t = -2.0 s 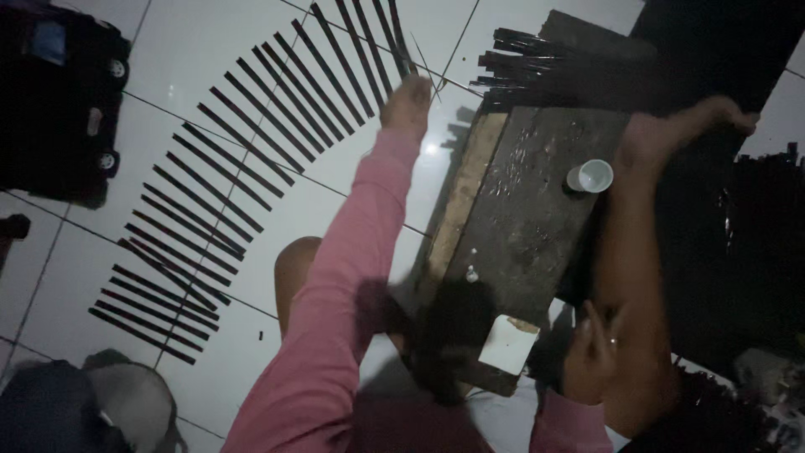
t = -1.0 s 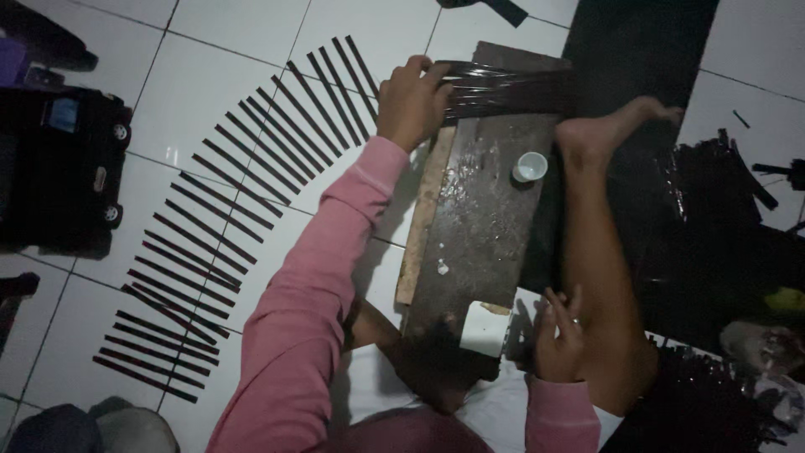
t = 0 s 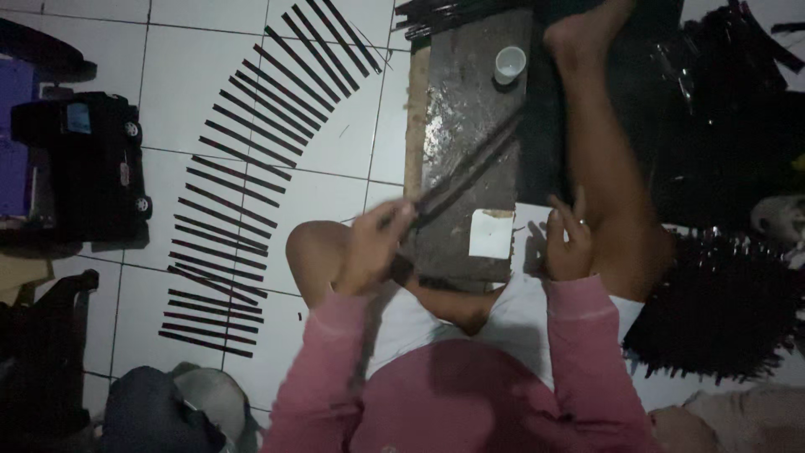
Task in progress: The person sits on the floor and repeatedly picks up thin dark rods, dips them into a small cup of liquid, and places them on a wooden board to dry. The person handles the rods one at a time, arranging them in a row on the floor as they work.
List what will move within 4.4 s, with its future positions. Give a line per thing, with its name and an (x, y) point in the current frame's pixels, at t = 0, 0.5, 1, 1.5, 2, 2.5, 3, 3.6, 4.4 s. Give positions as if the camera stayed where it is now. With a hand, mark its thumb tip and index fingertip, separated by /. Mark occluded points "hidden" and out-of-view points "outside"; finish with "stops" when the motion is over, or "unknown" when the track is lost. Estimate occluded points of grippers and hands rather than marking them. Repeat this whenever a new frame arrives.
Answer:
thin dark rod: (468, 157) (473, 208) (477, 213) (475, 213) (471, 217) (477, 213) (478, 211) (479, 210) (269, 27)
left hand: (408, 206)/(414, 201) (422, 278)/(424, 267) (422, 289)/(428, 282) (422, 283)/(431, 283) (422, 286)/(430, 285) (421, 286)/(433, 285) (418, 289)/(432, 280) (423, 286)/(433, 285) (250, 28)/(265, 30)
right hand: (553, 213)/(549, 201) (535, 138)/(552, 100) (503, 83)/(517, 65) (527, 66)/(538, 52) (535, 161)/(519, 157) (469, 251)/(461, 234) (441, 295)/(433, 271) (515, 201)/(510, 180) (574, 190)/(568, 176)

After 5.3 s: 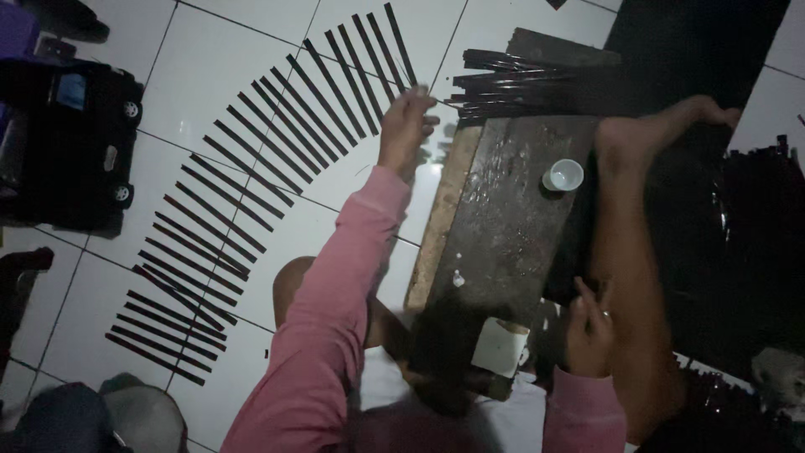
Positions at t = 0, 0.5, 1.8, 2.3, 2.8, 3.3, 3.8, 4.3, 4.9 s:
thin dark rod: hidden hidden (531, 349) (496, 358) (486, 346) (489, 351) (489, 364) (493, 369) (472, 380)
left hand: (425, 93)/(429, 90) (483, 81)/(475, 74) (424, 316)/(429, 300) (416, 361)/(424, 343) (416, 366)/(420, 353) (412, 357)/(420, 353) (410, 362)/(420, 360) (414, 366)/(427, 368) (415, 361)/(438, 365)
right hand: (580, 300)/(580, 281) (575, 294)/(578, 279) (573, 289)/(574, 271) (565, 206)/(586, 172) (546, 171)/(567, 156) (629, 174)/(612, 157) (562, 259)/(548, 245) (470, 347)/(460, 321) (451, 372)/(445, 348)

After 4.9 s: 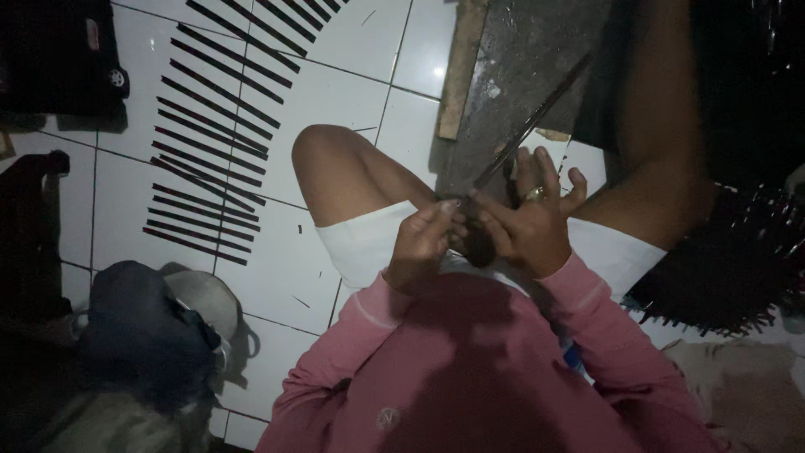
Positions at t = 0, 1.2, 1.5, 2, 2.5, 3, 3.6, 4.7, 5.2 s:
thin dark rod: (528, 128) outside outside outside stops
thin dark rod: hidden hidden hidden hidden hidden outside outside (511, 140) (511, 138)
left hand: (445, 205)/(468, 208) outside outside outside outside outside (455, 9)/(458, 18) (442, 211)/(446, 201) (445, 211)/(451, 206)
right hand: (482, 212)/(474, 191) (623, 126)/(618, 112) (617, 127)/(613, 115) (611, 131)/(614, 117) (605, 127)/(603, 111) (597, 123)/(597, 108) (597, 118)/(596, 105) outside outside

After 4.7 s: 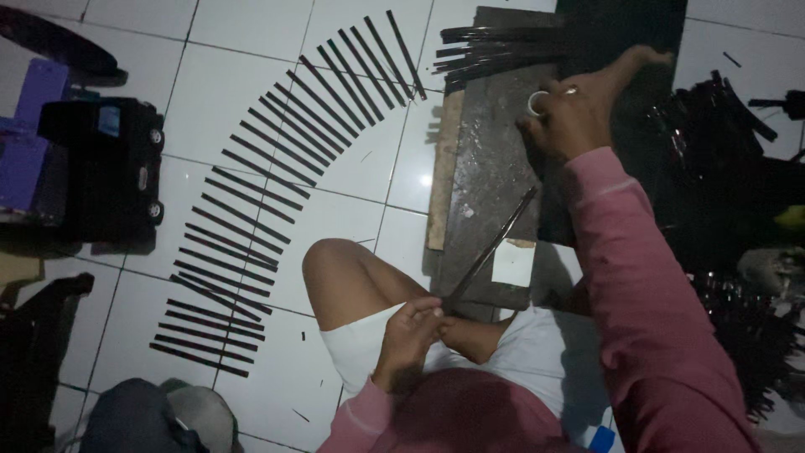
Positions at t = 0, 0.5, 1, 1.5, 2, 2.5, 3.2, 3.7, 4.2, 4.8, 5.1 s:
thin dark rod: (491, 248) (490, 247) (489, 249) (491, 248) (491, 245) (495, 241) (480, 248) (359, 52) (417, 45) (428, 39) (428, 39)
left hand: (438, 312)/(441, 303) (440, 312)/(445, 307) (435, 314)/(442, 313) (437, 315)/(447, 315) (440, 314)/(458, 326) (430, 312)/(454, 313) (416, 317)/(424, 309) (345, 99)/(348, 85) (430, 98)/(437, 99) (432, 58)/(428, 51) (440, 54)/(439, 38)
right hand: (535, 121)/(548, 107) (536, 113)/(548, 102) (550, 200)/(531, 196) (504, 261)/(499, 244) (477, 308)/(462, 287) (455, 329)/(449, 307) (549, 201)/(539, 185) (587, 236)/(582, 222) (591, 244)/(591, 231) (577, 241)/(576, 226) (578, 236)/(579, 220)

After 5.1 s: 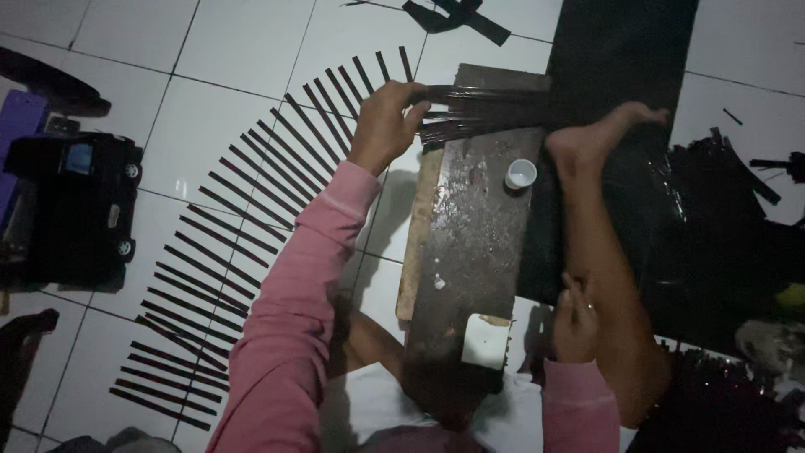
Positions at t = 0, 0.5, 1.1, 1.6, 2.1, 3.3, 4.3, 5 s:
thin dark rod: (475, 93) (472, 245) (462, 328) (463, 322) (463, 323) (465, 327) (453, 335) (419, 353)
left hand: (425, 106)/(424, 90) (393, 242)/(404, 239) (404, 366)/(411, 364) (413, 370)/(419, 367) (415, 368)/(421, 367) (412, 375)/(423, 370) (402, 373)/(429, 372) (397, 381)/(410, 372)
right hand: (567, 295)/(569, 276) (563, 291)/(562, 274) (529, 203)/(540, 171) (516, 179)/(532, 165) (524, 174)/(552, 138) (482, 328)/(478, 305) (432, 388)/(427, 365) (490, 360)/(480, 335)

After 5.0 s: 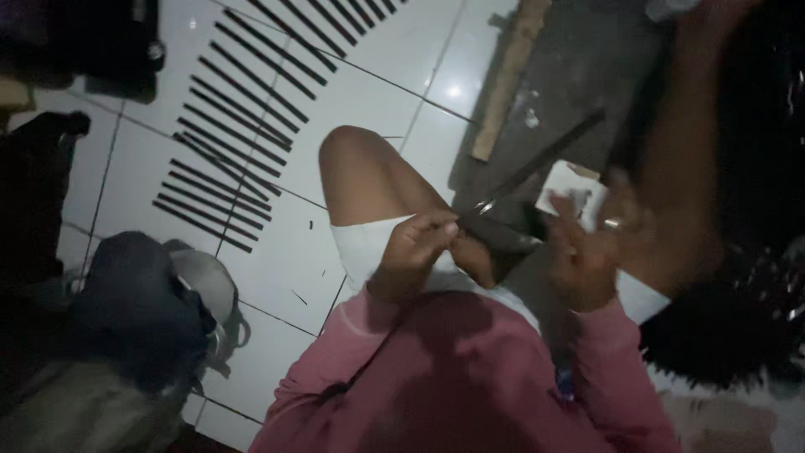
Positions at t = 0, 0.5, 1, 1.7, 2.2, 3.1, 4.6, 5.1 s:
thin dark rod: (531, 166) (304, 122) (215, 261) (291, 293) (286, 322) (268, 312) stops
left hand: (451, 227)/(464, 223) (317, 195)/(323, 178) (269, 282)/(266, 272) (314, 342)/(321, 337) (329, 346)/(332, 341) (437, 73)/(437, 37) (445, 208)/(448, 184) (446, 226)/(453, 218)
right hand: (554, 220)/(550, 193) (641, 207)/(641, 195) (651, 184)/(654, 171) (638, 175)/(644, 158) (623, 173)/(633, 155) (596, 199)/(625, 172) (646, 158)/(683, 127) (640, 30)/(656, 4)

